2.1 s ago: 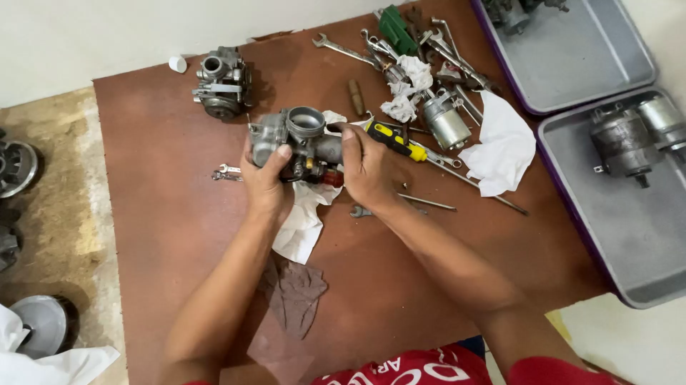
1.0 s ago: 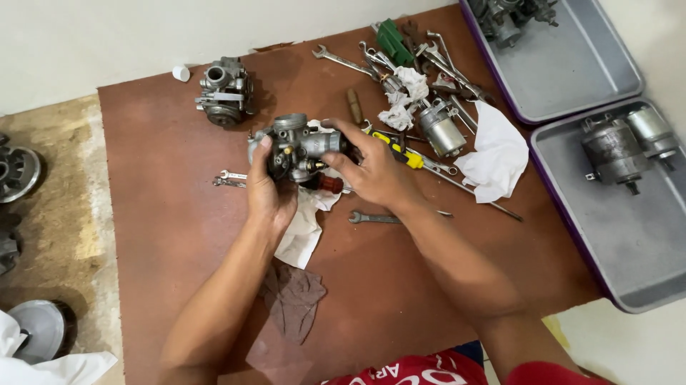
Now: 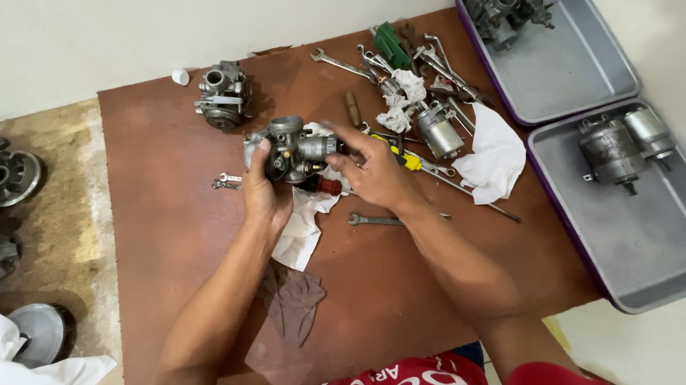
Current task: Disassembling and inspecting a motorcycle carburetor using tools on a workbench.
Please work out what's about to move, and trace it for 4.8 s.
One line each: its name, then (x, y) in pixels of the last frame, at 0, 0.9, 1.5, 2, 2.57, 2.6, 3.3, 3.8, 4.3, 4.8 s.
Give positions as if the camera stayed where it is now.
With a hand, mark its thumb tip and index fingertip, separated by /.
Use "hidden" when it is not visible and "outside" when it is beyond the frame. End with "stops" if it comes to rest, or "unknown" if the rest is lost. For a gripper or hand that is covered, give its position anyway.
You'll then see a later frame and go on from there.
gray metal carburetor body: (287, 151) (286, 147) (282, 146) (262, 137) (270, 142) (270, 143) (266, 147) stops
black round carburetor cap: (341, 148) (345, 146) (345, 148) (354, 132) (368, 136) (369, 138) (367, 167) (376, 160) (378, 159) (382, 156)
brass throttle slide with spring: hidden hidden hidden (334, 132) (348, 138) (349, 139) (343, 163) (348, 158) stops
left hand: (265, 143)/(273, 146) (270, 139)/(265, 148) (264, 138)/(262, 148) (235, 126)/(248, 130) (236, 134)/(258, 135) (236, 133)/(258, 135) (227, 137)/(264, 131) (226, 134)/(263, 129) (225, 134)/(260, 131) (224, 130)/(257, 131)
right hand: (329, 156)/(325, 122) (330, 154)/(327, 129) (325, 166)/(326, 130) (340, 150)/(341, 117) (348, 157)/(353, 123) (348, 158)/(353, 124) (347, 181)/(352, 148) (356, 182)/(357, 143) (354, 181)/(360, 136) (366, 183)/(367, 142)

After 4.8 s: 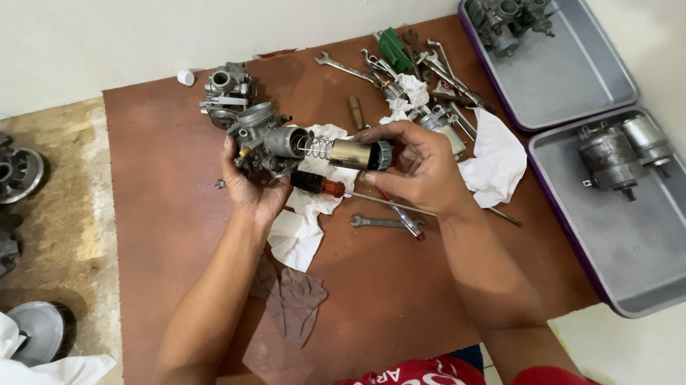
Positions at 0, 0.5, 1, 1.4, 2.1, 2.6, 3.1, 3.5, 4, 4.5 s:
gray metal carburetor body: (264, 142) (263, 141) (265, 141) (276, 141) (262, 130) (273, 130) (286, 136) (383, 119) (497, 123) (522, 122)
black round carburetor cap: (383, 155) (382, 153) (381, 151) (405, 161) (441, 176) (610, 192) (588, 190) (570, 189) (585, 187) (590, 177)
brass throttle slide with spring: (349, 154) (348, 152) (349, 152) (362, 160) (422, 167) (601, 182) (612, 180) (581, 179) (608, 179) (613, 170)
left hand: (226, 127)/(258, 129) (225, 129)/(258, 132) (225, 125)/(259, 129) (241, 135)/(261, 131) (222, 123)/(248, 125) (242, 128)/(263, 107) (263, 130)/(281, 109) (355, 103)/(362, 101) (488, 111)/(478, 99) (529, 110)/(491, 102)
right hand: (367, 182)/(368, 141) (367, 176)/(370, 136) (366, 172)/(369, 134) (335, 166)/(335, 140) (397, 171)/(402, 148) (571, 173)/(595, 153) (578, 168)/(601, 153) (530, 163)/(554, 149) (554, 164)/(574, 143) (564, 160)/(578, 146)

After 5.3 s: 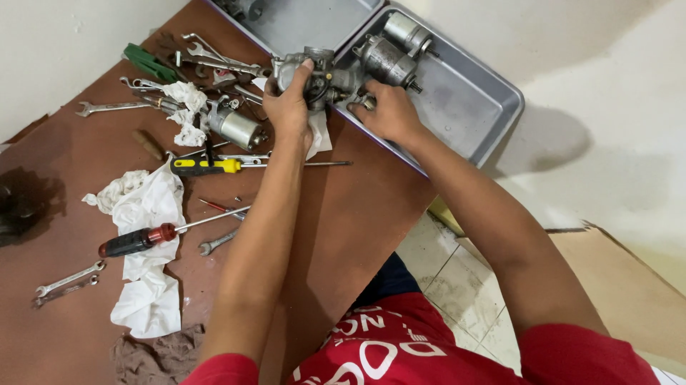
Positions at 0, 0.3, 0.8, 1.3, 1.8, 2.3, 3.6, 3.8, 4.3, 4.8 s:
gray metal carburetor body: (313, 78) (311, 80) (304, 74) (295, 64) (223, 75) (223, 97) (220, 102) (218, 105) (215, 117) (206, 125)
black round carburetor cap: hidden hidden (380, 86) (366, 95) (365, 85) (364, 78) (361, 85) (361, 86) (361, 89) (361, 92)
brass throttle slide with spring: (367, 103) (367, 104) (365, 121) stops
left hand: (305, 66)/(287, 73) (302, 65)/(286, 74) (295, 62)/(285, 69) (279, 57)/(266, 54) (176, 75)/(197, 58) (175, 100)/(220, 75) (174, 103)/(233, 60) (175, 105)/(232, 61) (171, 105)/(240, 64) (166, 105)/(223, 68)
right hand: (356, 109)/(366, 99) (359, 111)/(370, 99) (364, 80)/(369, 99) (370, 84)/(352, 58) (384, 82)/(382, 42) (356, 93)/(366, 80) (363, 98)/(358, 81) (369, 97)/(355, 84) (368, 93)/(356, 80) (341, 91)/(341, 76)

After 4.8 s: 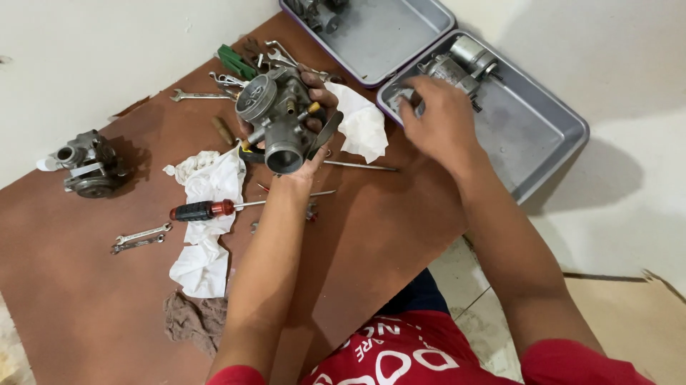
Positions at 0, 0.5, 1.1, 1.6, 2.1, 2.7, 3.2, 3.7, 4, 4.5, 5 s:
gray metal carburetor body: (277, 118) (277, 94) (258, 99) (274, 128) (254, 130) (220, 136) (207, 137) (211, 131) (220, 127) (204, 156) (215, 161)
left hand: (248, 96)/(300, 69) (228, 95)/(270, 73) (218, 106)/(251, 77) (248, 142)/(260, 78) (242, 157)/(239, 76) (208, 170)/(200, 86) (196, 175)/(180, 86) (203, 172)/(180, 66) (200, 153)/(208, 67) (171, 170)/(214, 98) (191, 183)/(225, 109)
right hand: (402, 101)/(404, 87) (317, 196)/(306, 137) (352, 121)/(298, 98) (323, 197)/(334, 194) (341, 180)/(328, 178) (252, 181)/(237, 107) (240, 176)/(235, 104) (244, 162)/(262, 96) (244, 161)/(250, 95) (267, 165)/(252, 143) (264, 169)/(249, 134)

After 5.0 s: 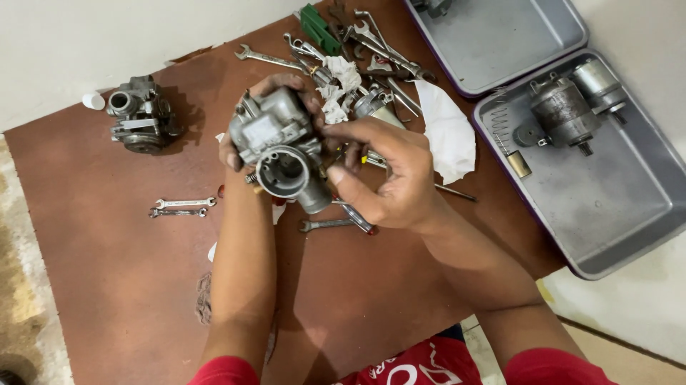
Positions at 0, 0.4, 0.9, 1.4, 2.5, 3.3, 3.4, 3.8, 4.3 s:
gray metal carburetor body: (279, 148) (295, 124) (298, 119) (238, 133) (245, 158) (282, 174) (275, 175) (286, 190) (284, 194)
screwdriver with red and black handle: (221, 192) (221, 192) (221, 192) (275, 198) (329, 52) (356, 50) (363, 48) (352, 54) (323, 54)
left hand: (244, 161)/(299, 82) (296, 177)/(303, 65) (311, 154)/(299, 67) (266, 172)/(227, 78) (262, 195)/(248, 121) (296, 207)/(292, 147) (286, 208)/(282, 149) (295, 222)/(295, 165) (291, 229)/(294, 167)
right hand: (335, 174)/(328, 129) (313, 184)/(337, 105) (325, 170)/(332, 95) (305, 203)/(306, 178) (357, 72)/(360, 27) (377, 68)/(399, 8) (379, 66)/(402, 9) (370, 71)/(383, 15) (344, 75)/(349, 2)

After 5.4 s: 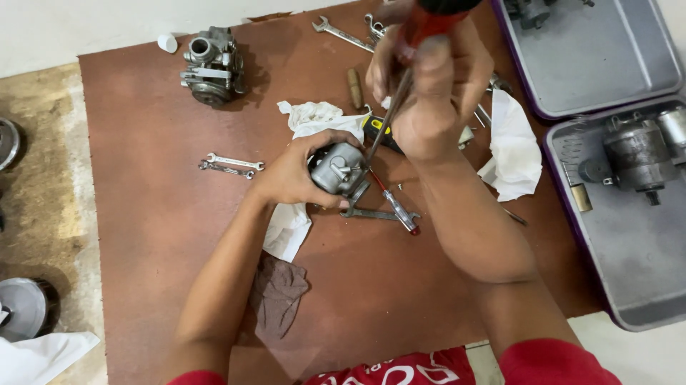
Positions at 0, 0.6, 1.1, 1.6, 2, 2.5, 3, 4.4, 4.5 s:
screwdriver with red and black handle: (418, 37) (399, 59) (398, 74) (406, 58) (384, 34) (374, 45) (377, 39) (367, 22) (370, 19)
right hand: (430, 51)/(401, 12) (407, 26)/outside (436, 43)/outside (505, 2)/(379, 62) (345, 65)/outside (410, 50)/outside (360, 75)/(374, 54) (359, 67)/(356, 63) (374, 58)/(345, 66)

